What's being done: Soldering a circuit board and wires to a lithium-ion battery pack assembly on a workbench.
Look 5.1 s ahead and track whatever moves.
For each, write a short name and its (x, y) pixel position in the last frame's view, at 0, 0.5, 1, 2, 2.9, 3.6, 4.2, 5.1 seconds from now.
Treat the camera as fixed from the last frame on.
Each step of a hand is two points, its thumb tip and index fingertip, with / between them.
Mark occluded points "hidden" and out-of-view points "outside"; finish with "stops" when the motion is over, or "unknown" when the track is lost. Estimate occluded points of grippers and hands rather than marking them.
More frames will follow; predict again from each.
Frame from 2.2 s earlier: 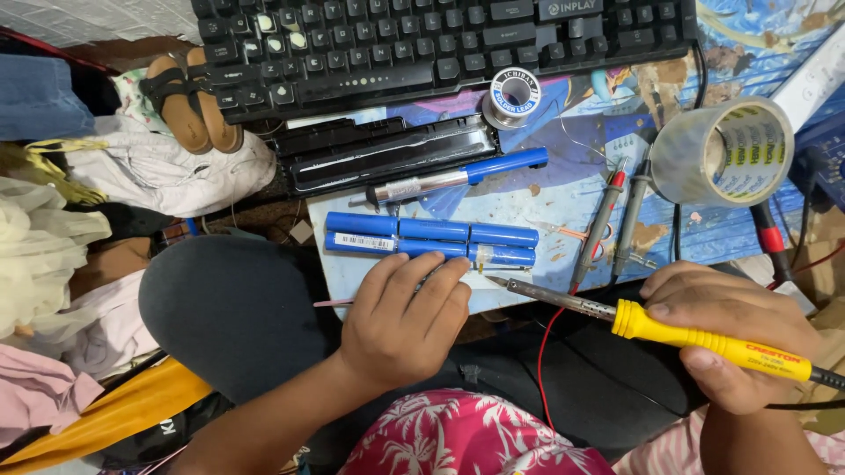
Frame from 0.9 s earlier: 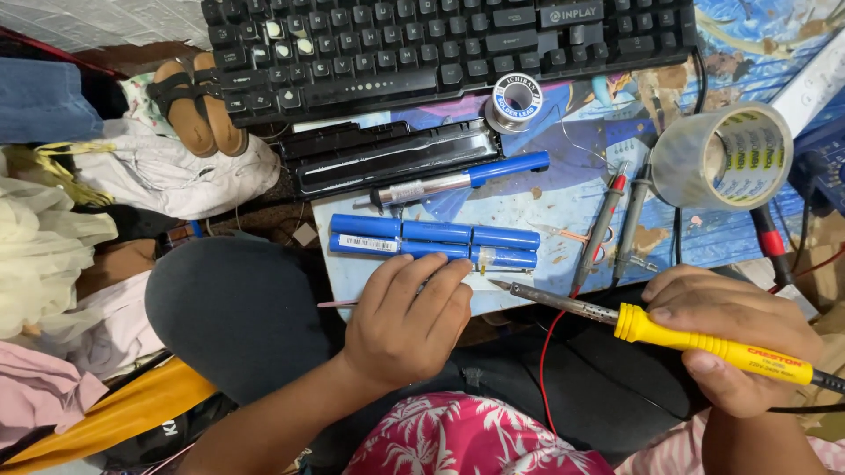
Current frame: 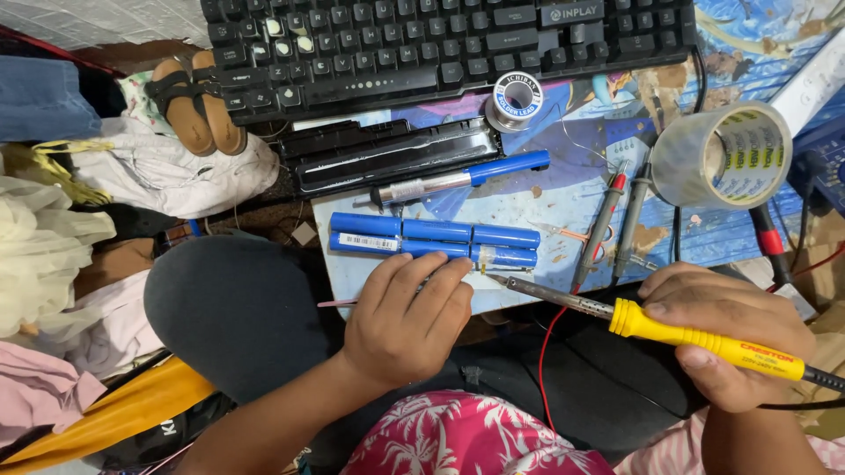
yellow soldering iron: (648, 326) (647, 325) (647, 325) (652, 325) (690, 309) (658, 311) stops
right hand: (683, 348)/(653, 307) (681, 350)/(652, 308) (682, 349)/(652, 308) (688, 345)/(657, 309) (728, 331)/(714, 302) (686, 325)/(673, 301) stops

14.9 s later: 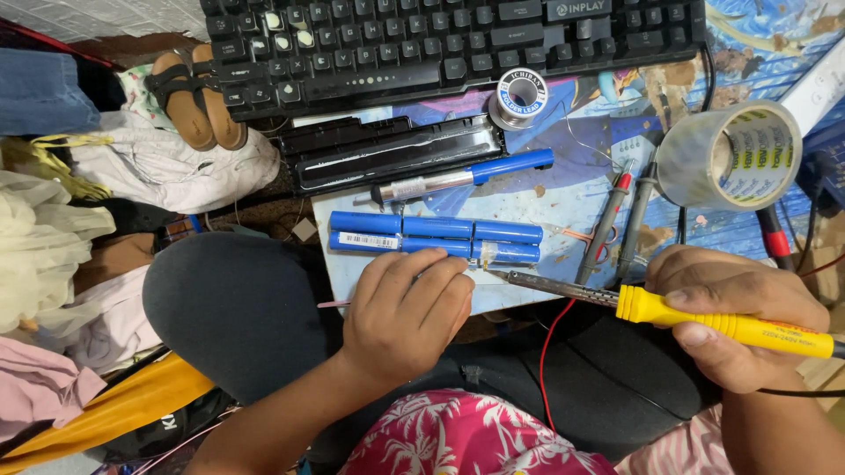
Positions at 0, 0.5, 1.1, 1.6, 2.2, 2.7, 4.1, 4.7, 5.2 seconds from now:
yellow soldering iron: (656, 309) (658, 310) (655, 308) (668, 308) (668, 308) (686, 310) (709, 312) (701, 317) (665, 313)
thin metal tweezers: hidden hidden hidden hidden hidden (462, 278) (477, 274) (481, 270) (483, 271)
left hand: (466, 273)/(465, 281) (462, 270)/(463, 282) (462, 271)/(460, 283) (462, 273)/(461, 284) (463, 273)/(460, 287) (471, 284)/(468, 294) stops
right hand: (684, 327)/(675, 299) (685, 326)/(674, 299) (683, 325)/(675, 297) (702, 326)/(685, 295) (699, 324)/(682, 296) (721, 330)/(702, 299) (755, 338)/(733, 302) (738, 338)/(724, 308) (691, 333)/(681, 302)

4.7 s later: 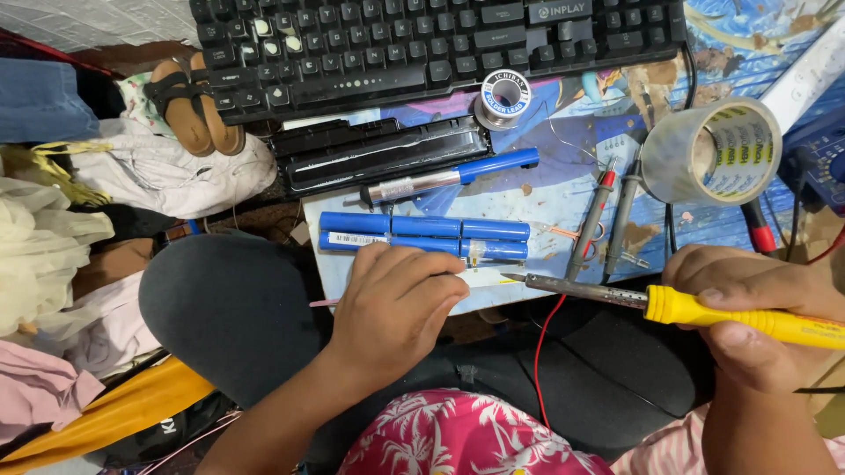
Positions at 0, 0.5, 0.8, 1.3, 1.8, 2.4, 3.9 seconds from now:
yellow soldering iron: (685, 309) (651, 306) (643, 305) (641, 303) (641, 304) (678, 298) (696, 278)
left hand: (457, 287)/(462, 295) (457, 285)/(462, 294) (456, 282)/(462, 295) (456, 282)/(462, 294) (457, 284)/(463, 294) (465, 287)/(461, 286) (467, 272)/(470, 269)
right hand: (721, 328)/(707, 299) (676, 325)/(666, 294) (669, 324)/(659, 296) (666, 322)/(658, 292) (666, 323)/(657, 293) (719, 320)/(703, 284) (731, 298)/(719, 264)

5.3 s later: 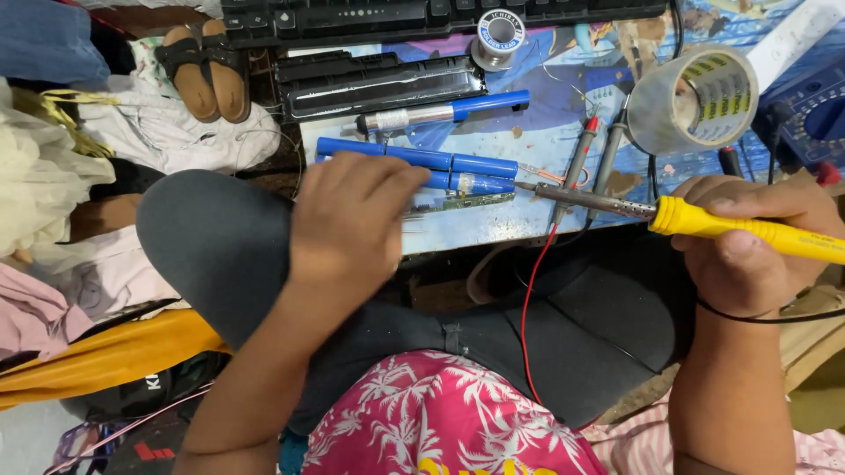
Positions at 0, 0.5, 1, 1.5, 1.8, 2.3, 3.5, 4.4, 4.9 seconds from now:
yellow soldering iron: (689, 220) (721, 210) (718, 205) (719, 200) (638, 185) (532, 165) (538, 169) (550, 156) (551, 152)
blue battery pack with circuit board: (417, 168) (414, 169) (410, 169) (413, 173) (415, 182) (413, 192) (420, 195) (432, 190) (426, 187)
left hand: (397, 199)/(424, 173) (389, 178)/(391, 162) (390, 184)/(391, 164) (363, 184)/(389, 163) (371, 193)/(392, 172) (387, 199)/(394, 174) (446, 207)/(454, 160) (457, 207)/(457, 166) (457, 195)/(437, 165)
right hand: (726, 233)/(716, 206) (763, 229)/(755, 202) (756, 224)/(745, 196) (759, 219)/(757, 192) (625, 249)/(632, 227) (495, 215)/(515, 195) (495, 214)/(520, 194) (503, 207)/(539, 182) (498, 209)/(540, 184)

